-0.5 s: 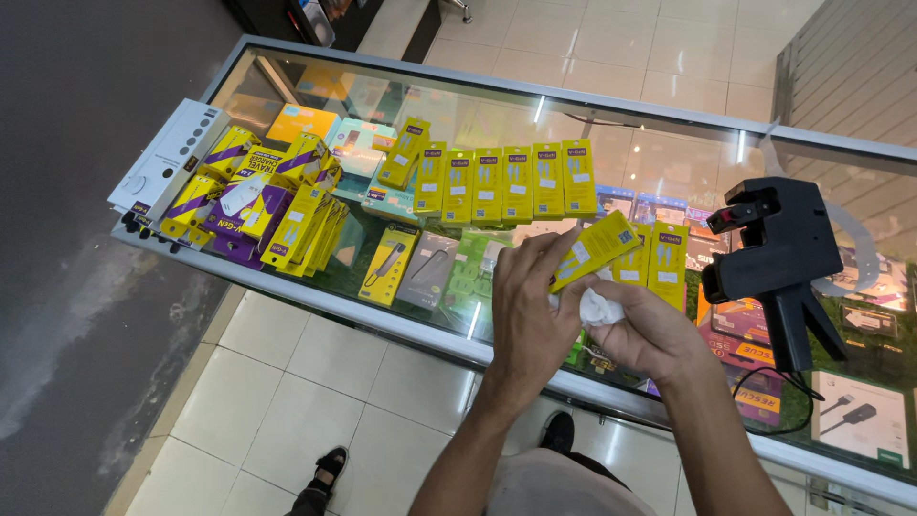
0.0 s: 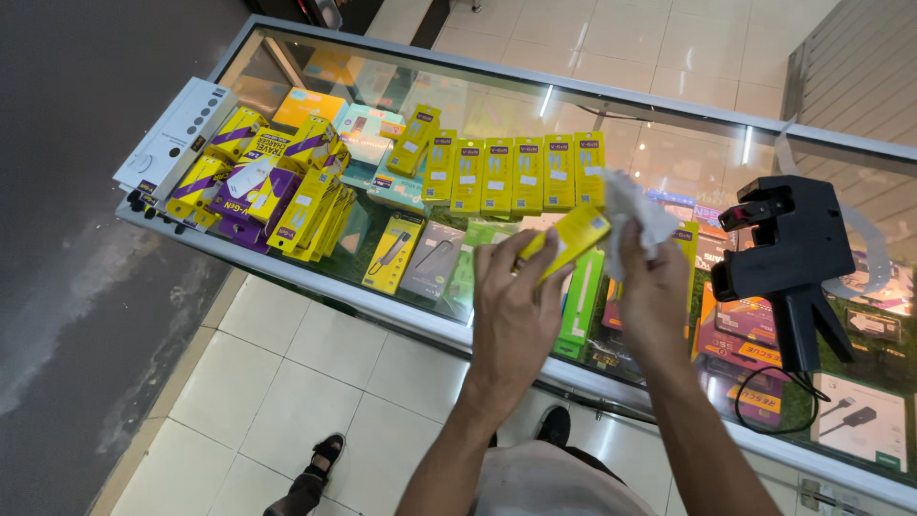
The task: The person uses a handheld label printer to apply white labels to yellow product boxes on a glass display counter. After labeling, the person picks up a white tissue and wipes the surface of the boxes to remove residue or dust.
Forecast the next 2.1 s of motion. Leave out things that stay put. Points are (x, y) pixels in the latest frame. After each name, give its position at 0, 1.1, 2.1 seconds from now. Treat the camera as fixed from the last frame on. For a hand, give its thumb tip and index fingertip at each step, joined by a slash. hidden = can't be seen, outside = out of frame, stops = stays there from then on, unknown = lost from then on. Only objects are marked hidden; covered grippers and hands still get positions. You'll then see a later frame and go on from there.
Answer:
yellow cable box: (565, 239) (355, 233) (351, 228)
white tissue: (635, 222) (517, 252) (662, 270)
left hand: (569, 264)/(557, 237) (371, 246)/(354, 240) (585, 217)/(558, 185)
right hand: (628, 234)/(611, 222) (529, 263)/(498, 227) (654, 247)/(659, 228)

